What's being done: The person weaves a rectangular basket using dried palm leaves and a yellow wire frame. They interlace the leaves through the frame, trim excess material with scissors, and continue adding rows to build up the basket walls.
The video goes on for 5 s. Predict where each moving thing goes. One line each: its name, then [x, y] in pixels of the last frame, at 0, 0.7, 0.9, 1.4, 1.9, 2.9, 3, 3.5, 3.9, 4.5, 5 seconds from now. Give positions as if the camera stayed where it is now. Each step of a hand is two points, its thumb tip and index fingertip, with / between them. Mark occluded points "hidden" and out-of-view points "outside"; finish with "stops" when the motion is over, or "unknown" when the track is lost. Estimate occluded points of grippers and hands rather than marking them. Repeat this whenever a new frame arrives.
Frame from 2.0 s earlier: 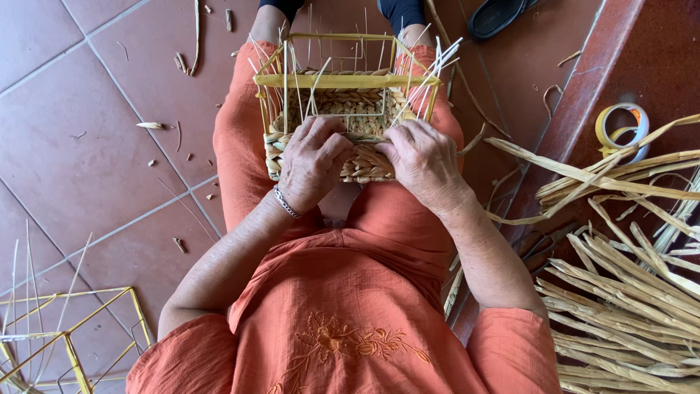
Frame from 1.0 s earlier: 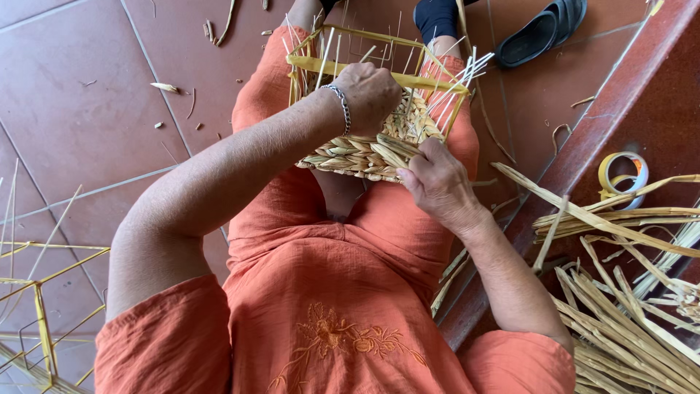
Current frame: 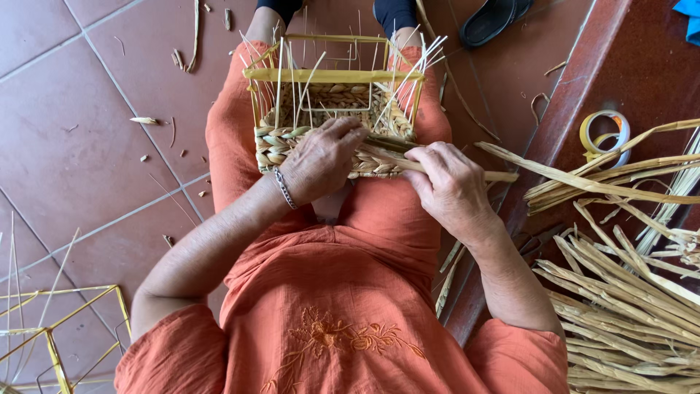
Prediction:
long pale dried leaf strand: [437, 167] [404, 75] [411, 76] [474, 106] [398, 48] [487, 183] [481, 194] [498, 183] [509, 180] [489, 188] [501, 186]
short greenish dried leaf strand: [390, 143] [403, 146] [407, 148] [419, 150] [419, 150] [404, 167] [400, 165] [407, 152] [454, 81] [457, 116] [412, 133]
left hand: [345, 154]/[363, 130] [361, 126]/[354, 113] [360, 130]/[356, 119] [363, 112]/[349, 106] [382, 131]/[380, 128] [368, 128]/[361, 125] [368, 125]/[361, 104] [367, 147]/[384, 135] [379, 135]/[376, 123] [387, 135]/[390, 123] [379, 144]/[384, 137]
right hand: [407, 173]/[412, 158] [382, 147]/[389, 144] [410, 92]/[406, 89] [428, 113]/[405, 122] [457, 126]/[463, 89] [390, 147]/[412, 146] [394, 144]/[410, 147] [408, 164]/[412, 152] [433, 134]/[427, 136] [395, 147]/[394, 144] [398, 129]/[420, 129]

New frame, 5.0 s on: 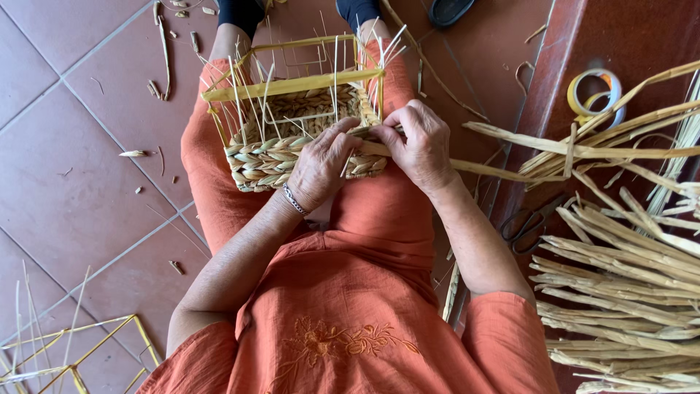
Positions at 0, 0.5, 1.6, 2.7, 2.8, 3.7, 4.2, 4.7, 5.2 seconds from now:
long pale dried leaf strand: [481, 170] [436, 169] [449, 173] [486, 178] [482, 174] [456, 184] [481, 112] [360, 41] [337, 54]
short greenish dried leaf strand: [377, 131] [428, 128] [428, 128] [452, 102] [447, 101] hidden hidden hidden hidden
long tan dried leaf strand: hidden hidden hidden [530, 166] [511, 148] [493, 146] [473, 170] [425, 147] [404, 154]
left hand: [352, 145]/[355, 138] [343, 116]/[345, 107] [336, 131]/[334, 108] [343, 154]/[349, 147] [343, 158]/[349, 149] [362, 132]/[371, 110] [371, 131]/[370, 125] [377, 133]/[369, 103] [373, 157]/[373, 127]
right hand: [369, 127]/[391, 124] [470, 161]/[479, 161] [541, 262]/[545, 243] [377, 131]/[385, 126] [369, 134]/[377, 123] [410, 182]/[419, 157] [538, 166]/[571, 167] [393, 94]/[397, 85] [400, 101]/[414, 99]

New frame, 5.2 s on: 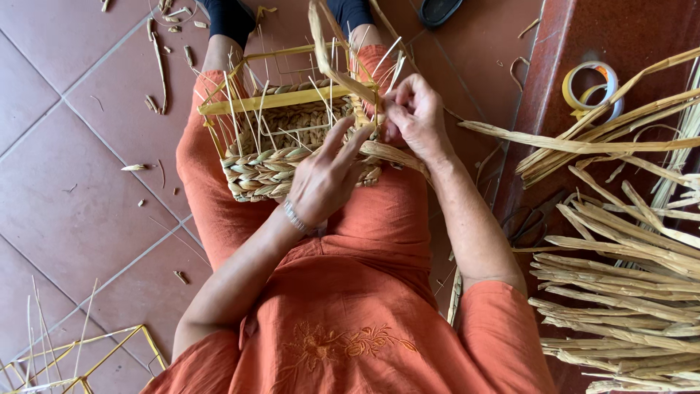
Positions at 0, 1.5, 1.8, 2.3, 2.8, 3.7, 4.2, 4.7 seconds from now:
woven basket with yellow wire frame: [295, 129] [291, 134] [306, 124] [300, 129] [300, 130] [303, 123] [297, 116] [294, 109]
long pale dried leaf strand: [326, 60] [516, 144] [504, 140] [519, 143] stops
left hand: [364, 162]/[363, 132] [227, 133]/[221, 122] [300, 103]/[297, 92] [320, 87]/[310, 96] [323, 91]/[323, 89] [269, 110]/[277, 113] [279, 130]/[284, 136] [272, 143]/[263, 139]
right hand: [391, 104]/[404, 101] [554, 134]/[536, 137] [490, 136]/[486, 145] [355, 91]/[349, 76] [353, 85]/[352, 85] [292, 103]/[286, 94] [299, 127]/[298, 123] [288, 117]/[291, 116]

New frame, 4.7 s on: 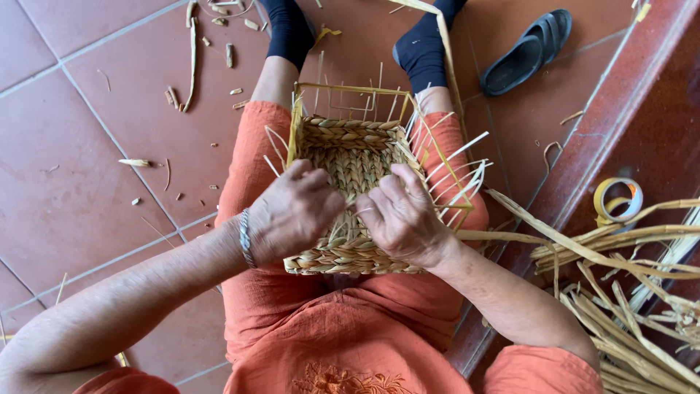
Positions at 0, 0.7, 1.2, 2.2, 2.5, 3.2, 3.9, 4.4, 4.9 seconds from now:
woven basket with yellow wire frame: [366, 186] [366, 198] [373, 223] [362, 205] [363, 206] [354, 192] [349, 188] stops
long pale dried leaf strand: [536, 241] [536, 241] [536, 241] [405, 308] [348, 351] [359, 361] [359, 368] [358, 369] [367, 382]
short greenish dried leaf strand: hidden hidden hidden [489, 250] [502, 243] hidden hidden hidden hidden
long tan dried leaf strand: [482, 295] [482, 295] [482, 295] [506, 311] [527, 294] [527, 171] [513, 226] [500, 209] [440, 199]
left hand: [334, 214]/[325, 208] [299, 187]/[291, 186] [287, 225]/[301, 217] [429, 257]/[439, 244] [399, 251]/[409, 241] [400, 277]/[434, 265] [428, 206]/[433, 186] [420, 229]/[423, 205] [360, 253]/[364, 241]
right hand: [362, 197]/[365, 197] [397, 187]/[411, 193] [500, 208]/[508, 202] [441, 301]/[414, 294] [444, 252]/[451, 227] [434, 193]/[447, 181] [443, 196]/[424, 201] [432, 214]/[433, 205] [455, 248]/[455, 244]

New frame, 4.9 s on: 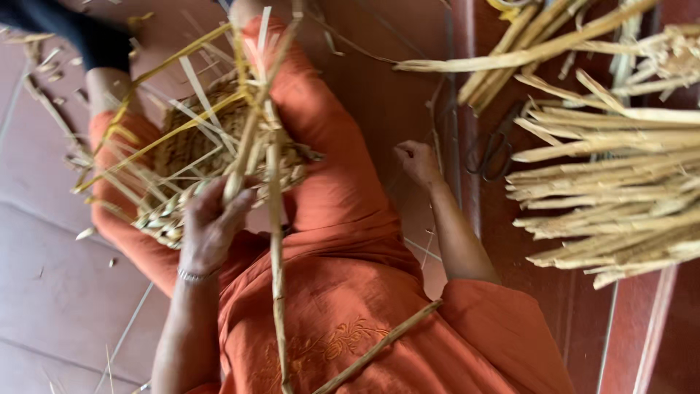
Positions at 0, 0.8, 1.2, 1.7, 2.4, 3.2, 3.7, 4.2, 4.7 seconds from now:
woven basket with yellow wire frame: [197, 148] [204, 146] [204, 146] [196, 151] [205, 104] [186, 135] [198, 110] [192, 131] [163, 140]
dark metal scissors: [495, 148] [495, 148] [482, 146] [482, 147] [481, 178] [337, 80] [310, 174] [311, 143] [330, 142]
long pale dried leaf strand: [278, 295] [278, 295] [278, 295] [295, 299] [210, 356] [146, 363] [130, 322] [226, 313] [226, 313]
long tan dried leaf strand: [262, 98] [117, 247] [53, 185] stops
left hand: [246, 196]/[247, 183] [46, 281]/[56, 270] [152, 262]/[168, 261] [293, 125]/[287, 128] [74, 174]/[97, 172] [46, 224]/[69, 220] [22, 146]/[48, 150] [30, 167]/outside [286, 168]/[285, 131]
right hand: [392, 143]/[393, 139] [493, 166]/[508, 154] [495, 156]/[511, 147] [481, 136]/[503, 135] [478, 159]/[489, 149] [375, 50]/[359, 24] [353, 159]/[360, 109] [350, 146]/[352, 104] [359, 155]/[352, 110]

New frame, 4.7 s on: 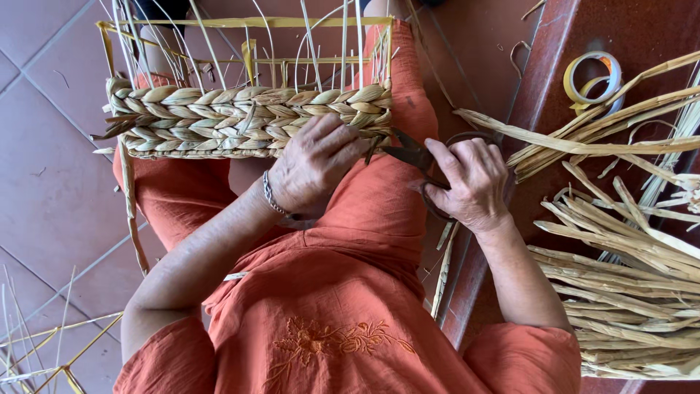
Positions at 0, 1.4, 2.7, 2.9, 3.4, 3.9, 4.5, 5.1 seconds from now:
woven basket with yellow wire frame: [254, 98] [279, 100] [276, 94] [274, 85] [293, 74] [311, 73] [301, 73] [292, 76]
dark metal scissors: [432, 164] [400, 146] [314, 138] [325, 125] [253, 114] [231, 111] [220, 115] [222, 120]
left hand: [352, 168]/[369, 135] [244, 102]/[229, 87] [260, 92]/[257, 87] [147, 83]/[147, 72] [179, 122]/[166, 102] [193, 98]/[181, 93] [177, 84]/[178, 89] [166, 93]/[163, 77]
right hand: [413, 179]/[429, 139] [383, 177]/[401, 121] [308, 158]/[292, 106] [320, 149]/[309, 94] [266, 148]/[229, 92] [233, 142]/[201, 87] [223, 146]/[190, 89] [225, 144]/[199, 90]

